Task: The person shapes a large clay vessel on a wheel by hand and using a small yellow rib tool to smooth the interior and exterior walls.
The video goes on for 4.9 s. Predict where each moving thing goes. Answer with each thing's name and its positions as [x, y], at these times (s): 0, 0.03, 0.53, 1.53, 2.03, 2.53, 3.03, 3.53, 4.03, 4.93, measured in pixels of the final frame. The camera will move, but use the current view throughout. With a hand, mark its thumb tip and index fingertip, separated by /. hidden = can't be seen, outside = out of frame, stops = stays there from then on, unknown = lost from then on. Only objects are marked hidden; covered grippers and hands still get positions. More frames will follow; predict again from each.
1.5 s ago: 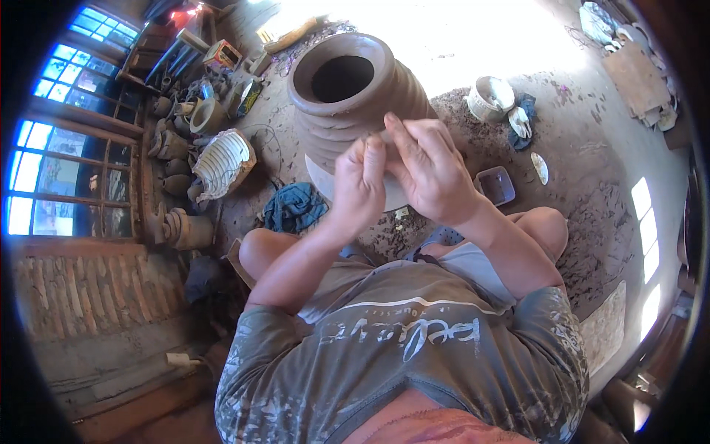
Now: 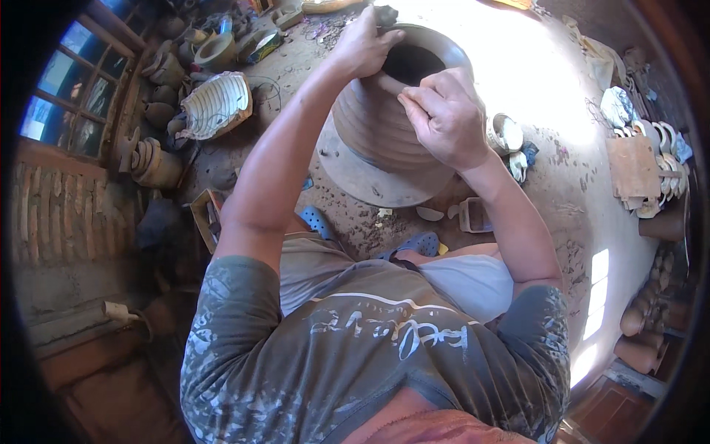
lump of dark clay: [384, 16] [386, 15] [408, 12] [346, 48] [350, 62] [353, 54] [348, 66] [327, 52] [338, 87] [418, 188]
left hand: [400, 33]/[383, 16] [400, 33]/[387, 15] [422, 30]/[415, 9] [353, 43]/[349, 49] [359, 62]/[346, 60] [362, 55]/[354, 53] [357, 65]/[345, 67] [333, 52]/[332, 49] [345, 98]/[338, 78] [417, 171]/[425, 192]
right hand: [407, 99]/[411, 95] [407, 98]/[410, 94] [468, 106]/[468, 95] [389, 20]/[400, 24] [411, 67]/[375, 37] [423, 83]/[373, 78] [429, 62]/[423, 64] [489, 118]/[480, 112] [443, 119]/[452, 97] [421, 191]/[421, 166]

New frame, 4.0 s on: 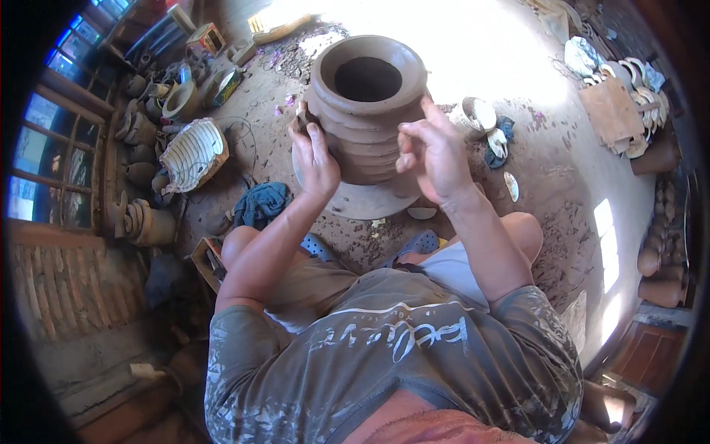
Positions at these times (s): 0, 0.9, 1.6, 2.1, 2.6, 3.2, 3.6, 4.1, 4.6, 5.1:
large ribbed clay vessel: [365, 111] [363, 112] [363, 112] [363, 112] [374, 109] [339, 109] [341, 107] [326, 108] stops
lump of dark clay: [302, 114] [399, 196] [414, 200] [410, 200] hidden hidden hidden hidden hidden hidden
left hand: [311, 124]/[300, 106] [394, 181]/[407, 197] [414, 191]/[403, 195] [404, 184]/[405, 188] [384, 157]/[367, 76] [331, 103]/[314, 93] [336, 104]/[314, 96] [305, 101]/[290, 90] [301, 104]/[286, 91] [302, 106]/[287, 92]
right hand: [408, 124]/[413, 97] [403, 198]/[397, 175] [420, 196]/[409, 179] [418, 186]/[416, 178] [503, 203]/[489, 220] [584, 290]/[587, 295] [553, 262]/[560, 268] [549, 263]/[554, 268] stops

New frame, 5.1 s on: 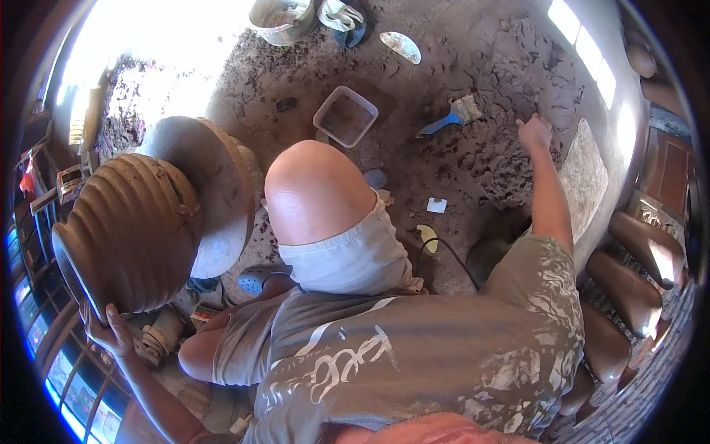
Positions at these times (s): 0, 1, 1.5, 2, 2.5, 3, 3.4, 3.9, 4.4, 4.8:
large ribbed clay vessel: [126, 235] [129, 224] [129, 224] [129, 224] [129, 224] [129, 224] [129, 224] [135, 210] [143, 185] [147, 169]
round pottery wheel: [204, 198] [204, 198] [204, 198] [204, 198] [202, 203] [187, 233] [187, 233] [185, 238] [192, 221] [195, 211]
small piece of clay: hidden hidden hidden [260, 289] [205, 255] [242, 272] [257, 284] hidden hidden hidden
left hand: [106, 303]/[97, 290] [142, 339]/[102, 321] [247, 302]/[255, 279] [258, 283]/[273, 284] [219, 264]/[190, 254] [218, 267]/[248, 253] [234, 275]/[270, 275] [233, 246]/[224, 241] [243, 247]/[215, 240] [225, 252]/[193, 234]
right hand: [522, 119]/[535, 118] [438, 88]/[442, 65] [266, 306]/[251, 295] [256, 301]/[252, 293] [255, 278]/[264, 275] [257, 294]/[238, 275] [261, 286]/[259, 280] [240, 262]/[237, 253] [232, 275]/[230, 265] [218, 273]/[217, 264]

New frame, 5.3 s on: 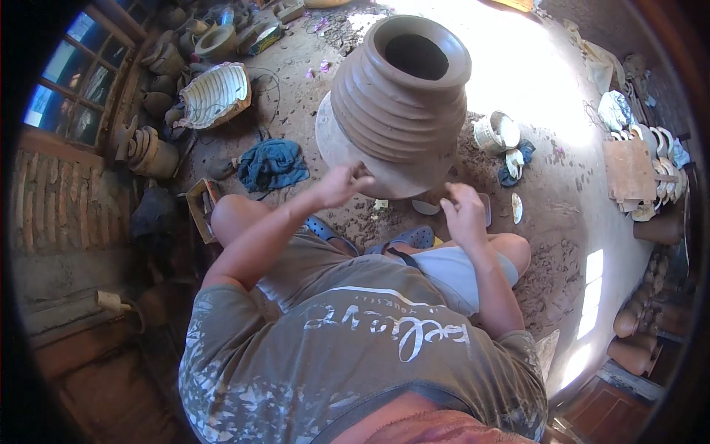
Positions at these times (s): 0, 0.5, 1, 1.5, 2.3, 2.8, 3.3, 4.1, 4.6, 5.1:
left hand: [373, 180]/[363, 177] [407, 196]/[407, 215] [394, 206]/[381, 184] [405, 206]/[398, 186] [373, 197]/[371, 185] [328, 162]/[330, 158] [321, 153]/[320, 148] [423, 219]/[424, 204] [444, 207]/[446, 199] [405, 223]/[401, 215]
right hand: [444, 201]/[448, 187] [410, 210]/[411, 202] [433, 171]/[434, 161] [423, 143]/[427, 137] [392, 113]/[391, 111] [401, 118]/[403, 118] [472, 122]/[474, 115] [467, 109]/[467, 114] [409, 150]/[413, 151] [417, 116]/[418, 116]

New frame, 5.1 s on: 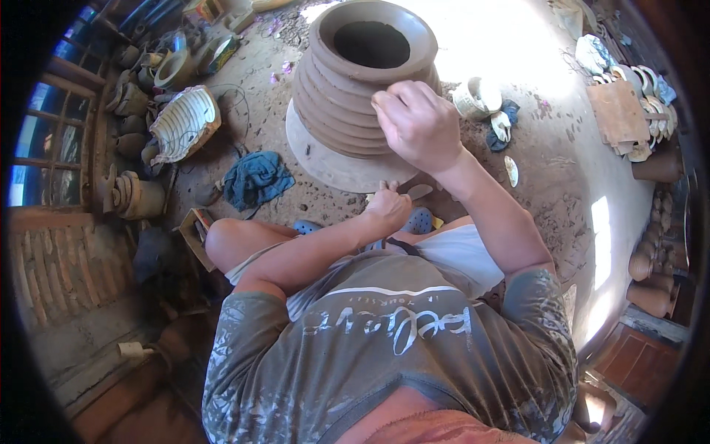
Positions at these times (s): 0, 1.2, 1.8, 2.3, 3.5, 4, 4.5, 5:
small piece of clay: hidden [393, 194] [390, 200] [394, 210] hidden hidden hidden hidden
left hand: [400, 213]/[395, 205] [386, 199]/[381, 203] [399, 204]/[399, 209] [394, 188]/[399, 212] [388, 202]/[377, 188] [353, 199]/[346, 195] [306, 161]/[303, 156] [298, 138]/[300, 133]
right hand: [386, 108]/[387, 108] [401, 197]/[399, 179] [399, 213]/[397, 205] [401, 211]/[402, 202] [401, 114]/[400, 106] [373, 107]/[370, 101] [375, 104]/[373, 101] [440, 86]/[439, 82]

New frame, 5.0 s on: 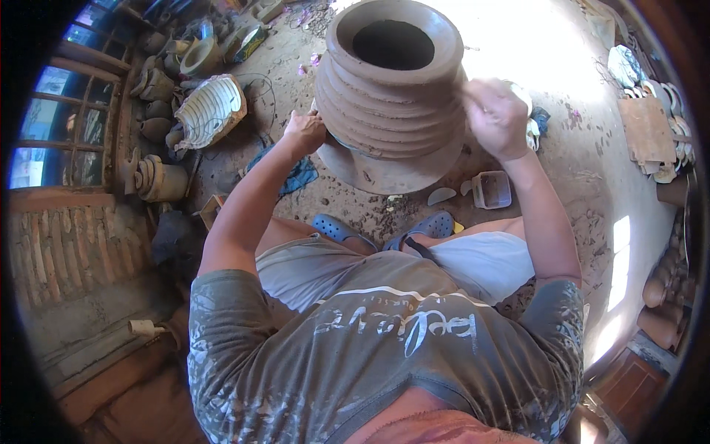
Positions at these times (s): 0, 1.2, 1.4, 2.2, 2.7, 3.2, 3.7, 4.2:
small piece of clay: hidden hidden hidden [412, 205] [410, 213] [407, 203] [417, 224] [415, 221]
left hand: [320, 133]/[323, 128] [439, 212]/[430, 204] [449, 211]/[442, 202] [410, 186]/[415, 213] [409, 186]/[412, 228] [412, 199]/[410, 210] [421, 219]/[421, 234] [420, 207]/[420, 227]
right hand: [465, 92]/[464, 87] [460, 77]/[457, 80] [451, 88]/[454, 92] [412, 214]/[416, 199] [421, 225]/[420, 211] [417, 212]/[417, 202] [417, 235]/[421, 225] [423, 224]/[424, 215]

